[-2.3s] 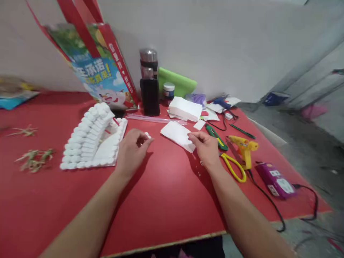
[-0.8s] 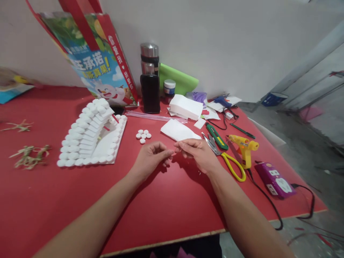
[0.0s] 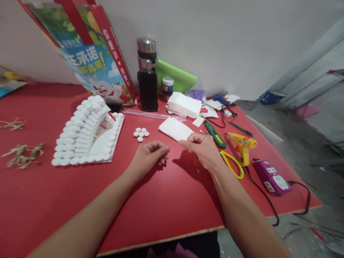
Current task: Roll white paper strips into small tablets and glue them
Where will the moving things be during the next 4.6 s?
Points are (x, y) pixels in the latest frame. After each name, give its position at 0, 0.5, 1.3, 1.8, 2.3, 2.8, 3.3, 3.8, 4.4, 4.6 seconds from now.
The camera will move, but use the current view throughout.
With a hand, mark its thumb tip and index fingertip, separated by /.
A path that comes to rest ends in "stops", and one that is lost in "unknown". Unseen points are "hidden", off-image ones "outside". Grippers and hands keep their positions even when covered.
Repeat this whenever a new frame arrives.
white tissue paper sheet: (175, 130) (175, 130) (189, 126) (191, 132) (175, 142) (174, 162) (182, 159) (180, 162) (178, 163) (175, 161)
left hand: (172, 146)/(167, 156) (162, 139)/(164, 141) (217, 186)/(206, 161) (197, 175)/(185, 156) (160, 130)/(163, 133) (167, 146)/(166, 144) (162, 148)/(166, 146) (159, 147)/(164, 143) (167, 147)/(167, 148) (168, 147)/(168, 149)
right hand: (179, 140)/(189, 149) (183, 143)/(185, 142) (204, 126)/(199, 127) (205, 124)/(201, 126) (194, 134)/(196, 139) (173, 152)/(173, 145) (183, 144)/(179, 143) (184, 146)/(179, 146) (177, 147)/(172, 139) (173, 150)/(170, 147)

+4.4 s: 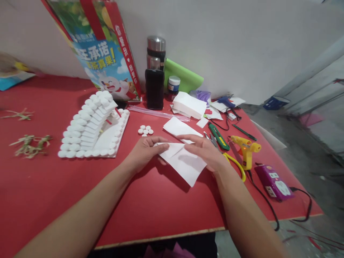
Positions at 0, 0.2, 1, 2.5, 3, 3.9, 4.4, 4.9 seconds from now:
white tissue paper sheet: (184, 161) (181, 159) (187, 157) (190, 164) (191, 174) (195, 179) (171, 151) (190, 170)
left hand: (172, 145)/(171, 146) (173, 146)/(172, 147) (170, 146)/(172, 143) (173, 154)/(172, 152) (174, 154)/(174, 155) (171, 153)/(177, 154) (176, 152)/(171, 153) (174, 153)/(174, 156)
right hand: (182, 146)/(176, 138) (178, 149)/(175, 146) (187, 147)/(181, 146) (218, 128)/(212, 126) (170, 157)/(173, 164) (176, 152)/(175, 157) (175, 155)/(181, 162) (175, 151)/(175, 160)

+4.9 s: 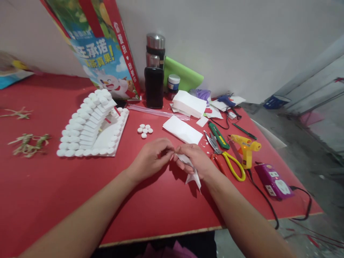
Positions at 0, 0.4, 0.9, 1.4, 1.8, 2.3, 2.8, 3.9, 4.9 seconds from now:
white tissue paper sheet: (189, 168) (171, 154) (191, 177) (180, 176) (186, 174) (182, 175) (189, 176) (186, 171) (181, 168)
left hand: (173, 152)/(173, 155) (174, 149)/(169, 154) (172, 151)/(170, 153) (169, 149)/(169, 154) (168, 148)/(170, 151) (169, 148)/(169, 150) (172, 150)/(178, 147) (175, 147)/(172, 148) (174, 146)/(169, 149)
right hand: (175, 150)/(174, 159) (173, 154)/(178, 162) (171, 152)/(175, 155) (170, 149)/(175, 153) (172, 148)/(176, 154) (169, 147)/(174, 153) (175, 143)/(179, 148) (172, 145)/(175, 147) (170, 147)/(172, 149)

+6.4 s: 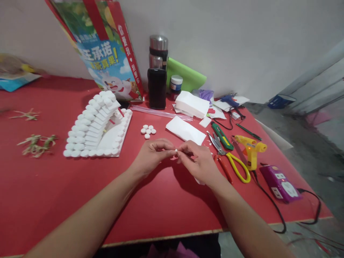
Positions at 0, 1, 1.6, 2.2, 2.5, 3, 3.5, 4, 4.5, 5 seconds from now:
white tissue paper sheet: (178, 153) (178, 156) (192, 171) (191, 167) (187, 169) (190, 169) (191, 168) (194, 169) (192, 166) (195, 173)
left hand: (179, 153)/(176, 155) (179, 149)/(173, 151) (178, 151)/(173, 153) (179, 148)/(173, 151) (178, 147)/(173, 150) (175, 147)/(178, 149) (177, 149)/(181, 149) (179, 151)/(178, 155) (176, 149)/(176, 150) (177, 150)/(179, 153)
right hand: (178, 153)/(177, 157) (176, 150)/(179, 153) (180, 150)/(180, 154) (176, 150)/(178, 150) (177, 149)/(180, 152) (178, 148)/(180, 150) (180, 146)/(182, 149) (179, 150)/(181, 153) (195, 133)/(186, 150) (182, 152)/(176, 154)

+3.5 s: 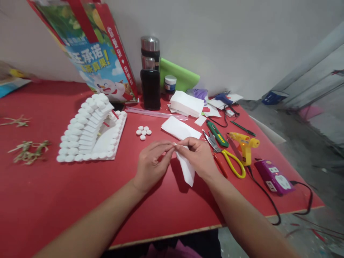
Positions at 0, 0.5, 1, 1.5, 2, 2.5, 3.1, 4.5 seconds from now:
white tissue paper sheet: (186, 168) (189, 168) (187, 166) (190, 172) (182, 164) (182, 165) (185, 163) (172, 147)
right hand: (174, 146)/(177, 149) (174, 150)/(176, 152) (189, 133)/(181, 149) (176, 152)/(171, 154) (171, 148)/(176, 154) (174, 146)/(175, 153) (174, 149)/(174, 153) (173, 147)/(171, 144)

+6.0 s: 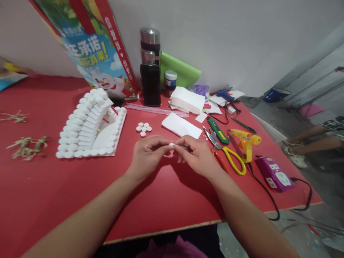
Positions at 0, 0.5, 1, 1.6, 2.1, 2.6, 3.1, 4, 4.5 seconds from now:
white tissue paper sheet: (172, 145) (173, 149) (174, 145) (180, 146) (179, 146) (177, 142) (183, 155) (174, 144) (173, 149)
left hand: (174, 146)/(175, 147) (171, 150)/(171, 155) (173, 146)/(180, 147) (174, 147)/(177, 147) (171, 141)/(170, 146) (167, 139)/(166, 142) (175, 148)/(174, 151) (173, 145)/(175, 145) (178, 153)/(175, 152)
right hand: (173, 147)/(174, 150) (175, 151)/(174, 157) (174, 146)/(175, 150) (174, 146)/(178, 150) (175, 148)/(174, 142) (188, 143)/(185, 144) (173, 143)/(164, 142) (175, 147)/(175, 153) (176, 150)/(175, 157)

